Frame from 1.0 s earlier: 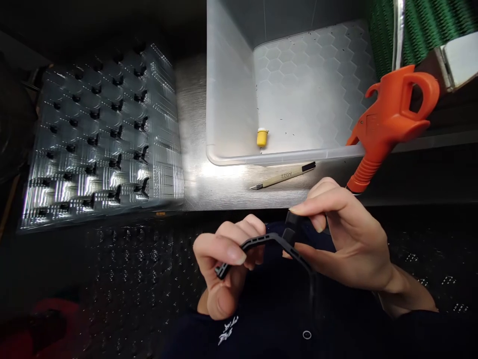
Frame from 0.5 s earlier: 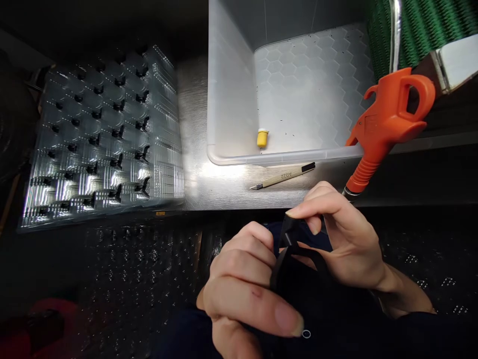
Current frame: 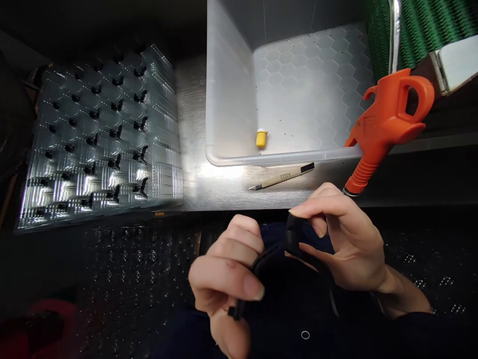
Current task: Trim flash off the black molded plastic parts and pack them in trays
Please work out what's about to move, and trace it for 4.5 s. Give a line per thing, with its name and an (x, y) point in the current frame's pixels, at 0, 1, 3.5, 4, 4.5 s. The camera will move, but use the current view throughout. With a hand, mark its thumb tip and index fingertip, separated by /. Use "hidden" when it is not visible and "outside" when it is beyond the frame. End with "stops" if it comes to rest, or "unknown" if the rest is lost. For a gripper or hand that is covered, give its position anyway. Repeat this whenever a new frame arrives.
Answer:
black curved plastic part: (288, 245) (284, 246) (198, 249) (224, 243) (260, 229)
small yellow cylindrical cap tool: (261, 139) (261, 139) hidden (291, 128) (280, 222)
left hand: (264, 356)/(264, 277) (220, 328)/(247, 293) (167, 219)/(222, 256) (204, 213)/(243, 251) (270, 195)/(267, 240)
right hand: (280, 242)/(289, 218) (279, 253)/(286, 222) unknown

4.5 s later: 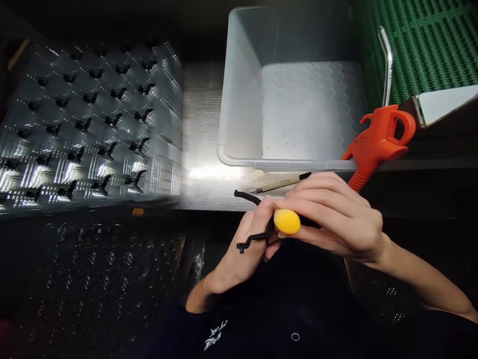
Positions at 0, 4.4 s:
right hand: (283, 224)/(277, 208) (291, 243)/(279, 208)

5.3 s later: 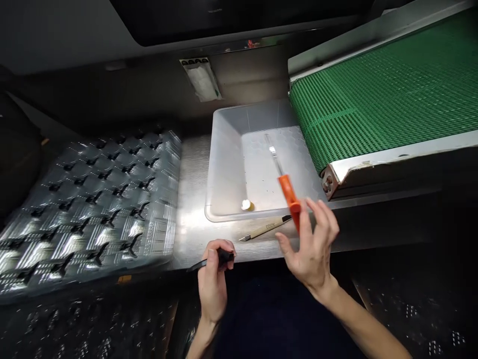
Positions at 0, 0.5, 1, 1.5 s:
black curved plastic part: (217, 259) (140, 302) (118, 302) hidden
orange air blow gun: (291, 196) (274, 298) (285, 293) (335, 241)
left hand: (212, 246)/(231, 254) (115, 306)/(165, 285) (76, 313)/(134, 290) unknown
right hand: (277, 227)/(297, 198) (283, 306)/(273, 306) (274, 295)/(290, 328) (309, 290)/(287, 256)

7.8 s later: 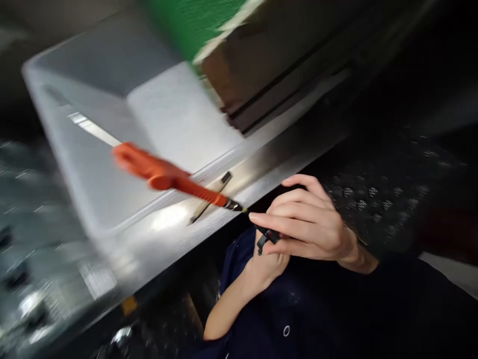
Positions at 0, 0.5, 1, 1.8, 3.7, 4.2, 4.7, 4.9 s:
black curved plastic part: (267, 237) (420, 199) (434, 159) (428, 144) hidden hidden hidden hidden
black curved plastic part: hidden hidden hidden hidden outside hidden (215, 302) (168, 310)
right hand: (264, 252)/(251, 219) (402, 186)/(408, 183) (423, 155)/(432, 154) (425, 132)/(432, 134) unknown

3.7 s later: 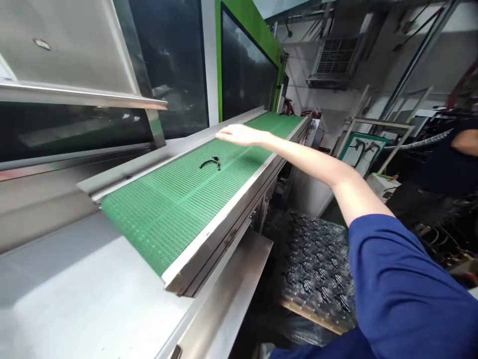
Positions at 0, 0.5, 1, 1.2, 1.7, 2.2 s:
black curved plastic part: (211, 162) (210, 151) hidden hidden hidden hidden
right hand: (221, 136)/(225, 129) (202, 151)/(200, 145) unknown

